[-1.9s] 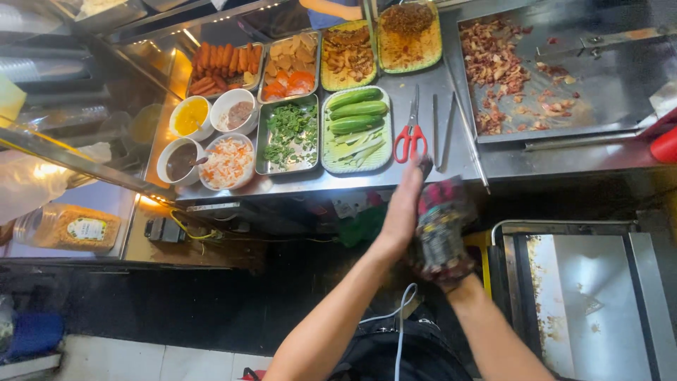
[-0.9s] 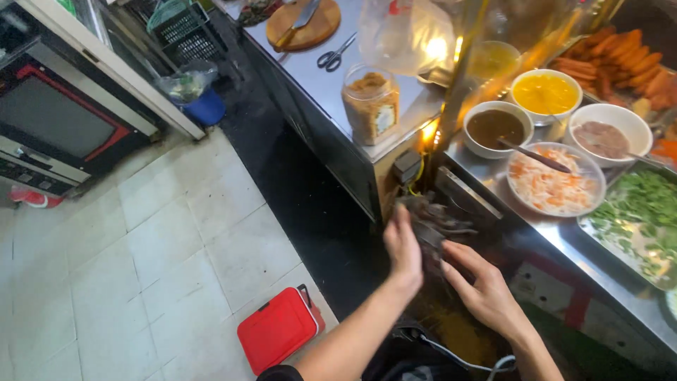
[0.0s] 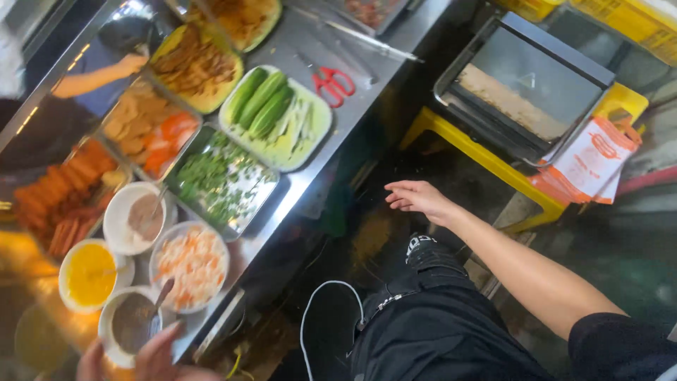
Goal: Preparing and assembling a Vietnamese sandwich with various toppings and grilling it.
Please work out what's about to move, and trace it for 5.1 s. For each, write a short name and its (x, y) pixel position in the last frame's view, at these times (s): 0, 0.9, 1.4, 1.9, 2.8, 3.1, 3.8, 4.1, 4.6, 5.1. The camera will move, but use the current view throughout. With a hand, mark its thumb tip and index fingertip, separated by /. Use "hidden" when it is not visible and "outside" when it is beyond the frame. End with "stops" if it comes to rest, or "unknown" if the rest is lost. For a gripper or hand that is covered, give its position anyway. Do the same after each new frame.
baguette roll: hidden hidden hidden outside outside (112, 169) (186, 141) (172, 141) (205, 127) (205, 125)
red-handled scissors: (326, 79) (326, 79) (326, 79) (326, 79) (326, 79) (326, 79) (335, 114) (327, 151) (302, 138) (289, 135)
right hand: (395, 193)/(385, 192) (466, 140)/(462, 135) (450, 158)/(438, 162) (426, 131)/(416, 129) (336, 89)/(328, 84) (319, 101)/(318, 82) (319, 120)/(311, 116) (316, 145)/(310, 164) (291, 140)/(284, 152) (275, 133)/(274, 151)

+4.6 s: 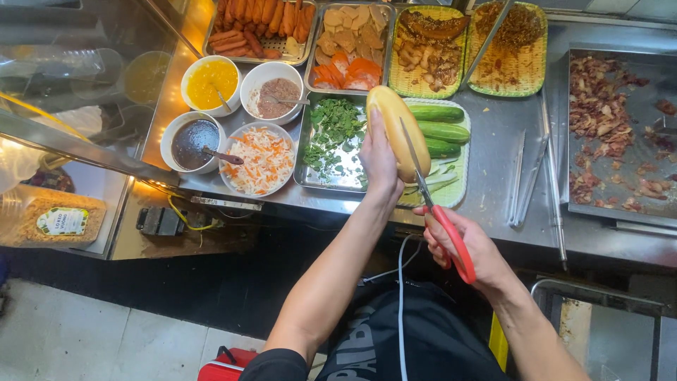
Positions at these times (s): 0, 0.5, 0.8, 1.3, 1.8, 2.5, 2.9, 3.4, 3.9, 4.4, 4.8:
baguette roll: (399, 133) (402, 140) (402, 142) (377, 157) (409, 169) (424, 199) (349, 210) (243, 191) (190, 162) (164, 127) (117, 126)
red-handled scissors: (436, 212) (432, 197) (435, 202) (458, 203) (487, 190) (491, 200) stops
left hand: (370, 113)/(391, 113) (381, 123)/(387, 117) (388, 129)/(395, 122) (355, 143)/(360, 142) (412, 189)/(392, 152) (422, 234)/(408, 182) (321, 222)/(317, 182) (250, 222)/(235, 184) (196, 188)/(175, 150) (202, 159)/(152, 130) (166, 161)/(105, 129)
right hand: (433, 225)/(416, 214) (431, 206)/(412, 205) (444, 204)/(416, 207) (455, 212)/(457, 204) (467, 210)/(482, 190) (429, 216)/(442, 150) (384, 211)/(378, 152) (270, 205)/(256, 174) (228, 177)/(213, 119) (197, 144)/(193, 97) (205, 107)/(208, 91)

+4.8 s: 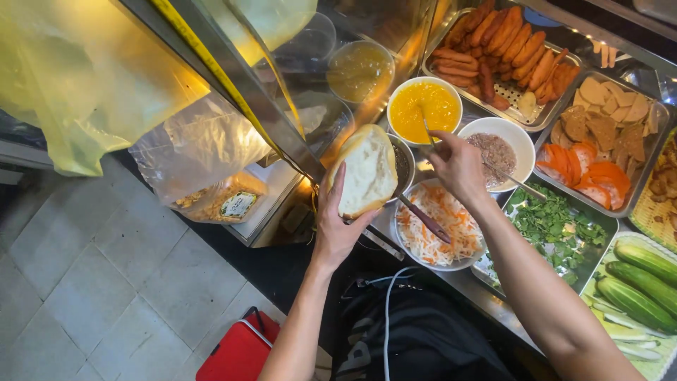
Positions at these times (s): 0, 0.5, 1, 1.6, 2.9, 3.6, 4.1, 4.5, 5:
baguette roll: (365, 171) (366, 166) (366, 167) (383, 145) (387, 162) (423, 167) (446, 166) (442, 148) (449, 173)
long metal butter spoon: (427, 129) (424, 129) (436, 133) (417, 206) (421, 128) stops
long metal pâté spoon: (515, 181) (515, 181) (515, 181) (515, 181) (513, 183) (493, 192) (511, 182) (469, 212) (533, 156)
left hand: (377, 214)/(343, 161) (379, 207)/(343, 154) (382, 207)/(346, 154) (397, 198)/(361, 135) (398, 207)/(369, 152) (426, 214)/(400, 149) (445, 212)/(424, 143) (436, 208)/(421, 137) (435, 230)/(437, 167)
right hand: (424, 154)/(432, 134) (434, 132)/(433, 128) (457, 132)/(445, 132) (451, 228)/(442, 218) (509, 182)/(536, 162) (509, 199)/(502, 192) (541, 194)/(528, 186) (510, 236)/(501, 226) (555, 164)/(544, 159)

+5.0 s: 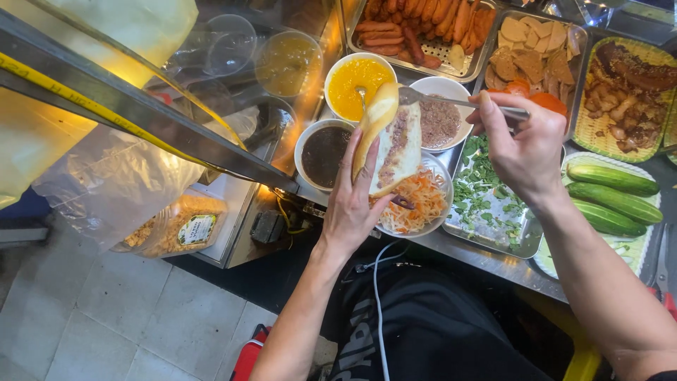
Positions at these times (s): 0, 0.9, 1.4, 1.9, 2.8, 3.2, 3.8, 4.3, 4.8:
baguette roll: (388, 141) (365, 130) (367, 151) (440, 183) outside outside outside outside outside
long metal pâté spoon: (463, 104) (433, 168) (469, 130) hidden hidden hidden hidden hidden hidden
left hand: (393, 200)/(372, 137) (379, 192)/(335, 127) (373, 210)/(347, 150) (418, 223)/(416, 168) outside outside outside outside outside
right hand: (482, 105)/(472, 104) (468, 175)/(456, 166) (501, 127)/(489, 127) (534, 179)/(550, 167) outside outside outside outside outside

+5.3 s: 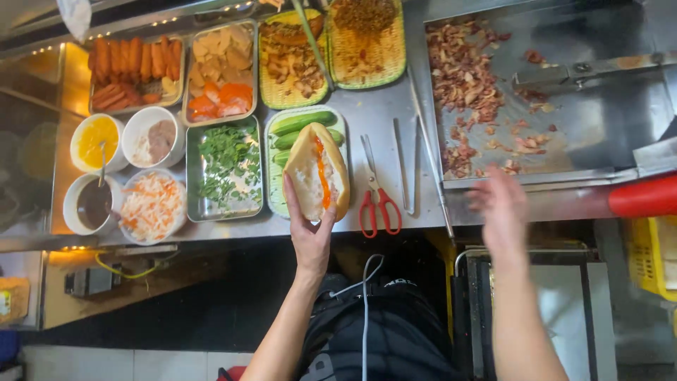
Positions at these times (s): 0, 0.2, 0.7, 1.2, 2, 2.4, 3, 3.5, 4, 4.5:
baguette roll: (317, 173) (275, 189) (158, 242) (165, 207) (163, 198) (172, 198) (208, 199) (211, 201) (235, 173) (345, 145)
metal tongs: (405, 165) (405, 165) (214, 177) (172, 187) (146, 207) (236, 211) (299, 200) (298, 204) (267, 216) (478, 118)
bunch of green herbs: hidden hidden hidden (149, 169) (145, 217) (185, 206) (216, 209) (218, 211) (238, 181) (341, 157)
cucumber strip: hidden hidden hidden hidden hidden (248, 202) (248, 202) (256, 174) (239, 177) (344, 148)
left hand: (335, 209)/(285, 174) (297, 222)/(242, 197) (181, 265)/(138, 248) (191, 225)/(140, 207) (198, 227)/(130, 204) (202, 225)/(144, 199) (225, 227)/(184, 195) (228, 228)/(187, 194) (258, 206)/(208, 171) (360, 186)/(309, 136)
right hand: (494, 183)/(490, 173) (390, 187)/(420, 164) (237, 192)/(244, 169) (193, 201)/(203, 179) (180, 224)/(178, 198) (256, 230)/(261, 202) (311, 216)/(324, 196) (315, 226)/(324, 206) (282, 242)/(304, 218) (479, 139)/(500, 119)

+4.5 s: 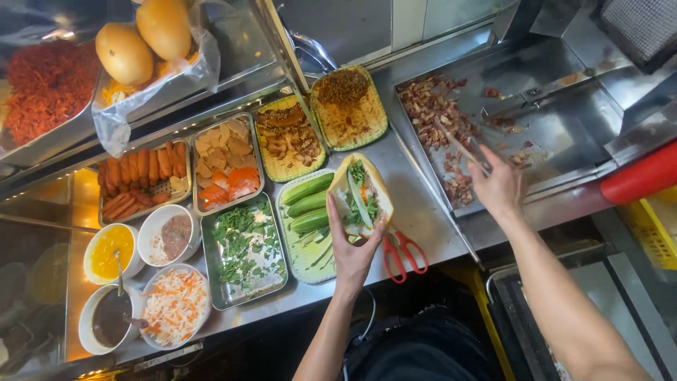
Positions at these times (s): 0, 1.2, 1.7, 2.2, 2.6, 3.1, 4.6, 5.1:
baguette roll: (361, 195) (405, 134) (390, 142) (413, 126) (399, 134) (401, 139) (413, 144) (420, 152)
metal tongs: (463, 149) (442, 155) (438, 115) (455, 161) (462, 140) (466, 110) (496, 94) (477, 118)
bunch of green herbs: (358, 207) (401, 149) (388, 155) (406, 132) (392, 152) (395, 158) (406, 162) (412, 173)
cucumber strip: (359, 199) (404, 144) (387, 149) (403, 124) (390, 131) (392, 139) hidden hidden
portion of sliced grilled meat: (439, 125) (414, 121) (396, 131) (418, 116) (405, 124) (407, 130) (420, 131) (427, 139)
portion of sliced grilled meat: hidden hidden (420, 98) (421, 134) (408, 150) (410, 156) (422, 158) (431, 166)
left hand: (383, 228)/(327, 194) (431, 161)/(374, 134) (415, 167)/(362, 140) (431, 158)/(381, 124) (424, 163)/(369, 132) (423, 165)/(372, 138) (439, 168)/(383, 142) (449, 182)/(387, 154)
right hand: (470, 166)/(481, 146) (455, 172)/(463, 147) (449, 133)/(452, 121) (468, 180)/(473, 157) (474, 164)/(480, 140) (479, 128)/(481, 111) (511, 108)/(511, 93) (493, 140)/(492, 113)

